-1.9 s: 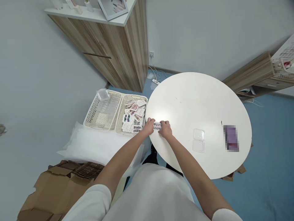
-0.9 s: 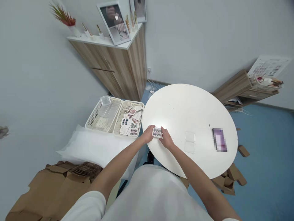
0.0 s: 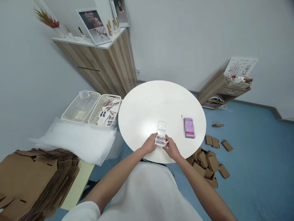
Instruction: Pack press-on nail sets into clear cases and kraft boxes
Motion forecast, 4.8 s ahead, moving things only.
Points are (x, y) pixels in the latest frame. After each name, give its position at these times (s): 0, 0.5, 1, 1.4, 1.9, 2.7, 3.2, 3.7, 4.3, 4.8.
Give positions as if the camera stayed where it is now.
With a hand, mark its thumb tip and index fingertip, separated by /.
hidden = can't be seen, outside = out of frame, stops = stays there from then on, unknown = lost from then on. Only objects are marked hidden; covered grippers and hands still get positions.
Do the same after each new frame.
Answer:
white card of press-on nails: (161, 141) (161, 136) (161, 135) (160, 135) (161, 136) (166, 140) (169, 141) (171, 139) (171, 142) (169, 142)
clear hinged plastic case: (162, 130) (162, 130) (162, 130) (162, 130) (161, 132) (167, 136) (170, 139) (171, 139) (172, 141) (169, 142)
left hand: (156, 145)/(159, 135) (157, 140)/(159, 131) (158, 139)/(159, 131) (157, 140)/(159, 131) (156, 139)/(158, 137) (162, 140)/(163, 136) (164, 142)/(165, 138) (165, 138)/(167, 136) (166, 144)/(165, 137) (164, 145)/(162, 137)
right hand: (164, 147)/(165, 135) (164, 141)/(164, 131) (164, 141)/(164, 131) (165, 142)/(165, 131) (166, 141)/(165, 134) (175, 133)/(172, 132) (178, 137)/(177, 135) (179, 139)/(176, 134) (178, 145)/(177, 134) (176, 152)/(177, 135)

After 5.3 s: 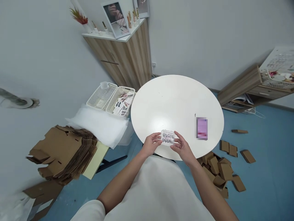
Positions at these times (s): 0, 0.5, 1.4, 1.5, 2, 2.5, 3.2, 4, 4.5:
white card of press-on nails: (168, 138) (149, 129) (138, 111) (138, 111) stops
clear hinged plastic case: (168, 138) (149, 128) (138, 111) (138, 110) stops
left hand: (163, 141)/(161, 134) (144, 132)/(144, 125) (137, 117)/(134, 111) (137, 116)/(135, 110) (136, 115)/(133, 108) (133, 129)/(132, 124) (113, 142)/(112, 138) (109, 139)/(108, 134) (109, 138)/(109, 134)
right hand: (172, 146)/(175, 132) (152, 132)/(156, 123) (138, 114)/(142, 109) (138, 113)/(141, 110) (138, 114)/(144, 109) (141, 124)/(144, 119) (129, 137)/(129, 135) (115, 127)/(114, 124) (107, 123)/(108, 123)

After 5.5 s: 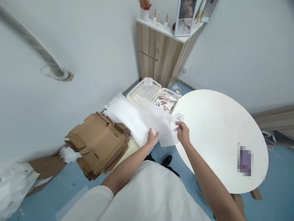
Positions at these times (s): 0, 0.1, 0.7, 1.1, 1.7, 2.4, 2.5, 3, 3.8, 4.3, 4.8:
clear hinged plastic case: (180, 117) (180, 117) (180, 117) (180, 117) (180, 117) (180, 117) (180, 117) (180, 119) (208, 150) (206, 152) (206, 152)
white foam wrapping sheet: (158, 121) (167, 124) (204, 143) (209, 145) (208, 143) (208, 143) (208, 143) (208, 143) (208, 143) (208, 143) (207, 146)
left hand: (157, 133)/(151, 129) (162, 132)/(158, 130) (193, 147)/(193, 141) (197, 151)/(194, 142) (199, 157)/(201, 148) (182, 130)/(178, 120) (180, 126)/(177, 117) (179, 125)/(177, 117) (205, 156)/(207, 150) (202, 159)/(204, 152) (198, 168)/(200, 160)
right hand: (180, 127)/(176, 124) (186, 130)/(182, 126) (221, 163)/(219, 157) (219, 168)/(221, 161) (209, 165)/(211, 156) (197, 139)/(199, 133) (192, 134)/(194, 129) (181, 128)/(183, 121) (214, 164)/(213, 155) (213, 167)/(212, 157) (212, 168)/(208, 168)

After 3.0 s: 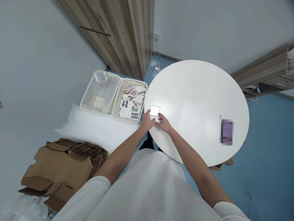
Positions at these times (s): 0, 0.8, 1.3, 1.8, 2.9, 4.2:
white card of press-on nails: (155, 112) hidden hidden hidden (188, 142) hidden
clear hinged plastic case: (155, 112) (190, 134) (189, 135) (189, 135) (188, 141) (191, 142)
white foam wrapping sheet: (191, 125) (191, 125) (191, 125) (189, 129) (187, 130) (190, 133)
left hand: (154, 119)/(151, 110) (186, 143)/(188, 136) (185, 146)/(186, 138) (182, 155)/(183, 147) (180, 143)/(179, 138) (190, 142)/(188, 140)
right hand: (156, 123)/(158, 113) (196, 147)/(195, 137) (196, 149)/(195, 140) (195, 150)/(192, 150) (198, 146)/(196, 142) (199, 143)/(196, 141)

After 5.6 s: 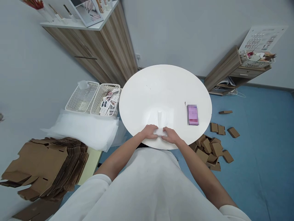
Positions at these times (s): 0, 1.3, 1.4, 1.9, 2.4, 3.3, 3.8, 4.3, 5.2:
white foam wrapping sheet: (160, 125) (163, 124) (163, 124) (161, 123) (161, 123) (157, 119) (157, 120) (154, 123) (156, 121)
left hand: (157, 137)/(158, 129) (158, 132)/(162, 127) (158, 131)/(162, 127) (158, 130)/(161, 126) (157, 130)/(161, 126) (159, 133)/(162, 124) (158, 135)/(161, 128) (147, 128)/(142, 125) (156, 128)/(158, 131)
right hand: (163, 137)/(163, 132) (170, 129)/(176, 125) (170, 128)/(176, 124) (170, 125)/(171, 124) (170, 130)/(177, 126) (163, 126)/(160, 124) (163, 129)/(161, 122) (160, 130)/(158, 122) (160, 127)/(157, 123)

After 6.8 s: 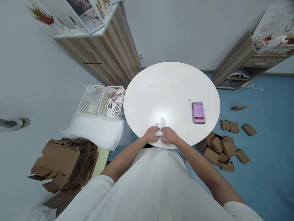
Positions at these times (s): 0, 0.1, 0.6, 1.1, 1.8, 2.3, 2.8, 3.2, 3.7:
white foam wrapping sheet: (160, 128) (160, 129) (161, 125) (161, 124) (161, 124) (139, 112) (130, 105) stops
left hand: (157, 136)/(160, 131) (158, 136)/(160, 132) (158, 127)/(156, 124) (158, 125)/(155, 123) (155, 128)/(156, 124) (134, 119)/(134, 114) (130, 112)/(126, 107) (129, 118)/(126, 112) (112, 150)/(112, 146)
right hand: (163, 137)/(161, 132) (162, 137)/(160, 133) (163, 125)/(165, 121) (165, 128)/(164, 124) (165, 128)/(165, 124) (141, 117)/(141, 114) (132, 109)/(134, 106) (133, 114)/(136, 109) (124, 134)/(124, 132)

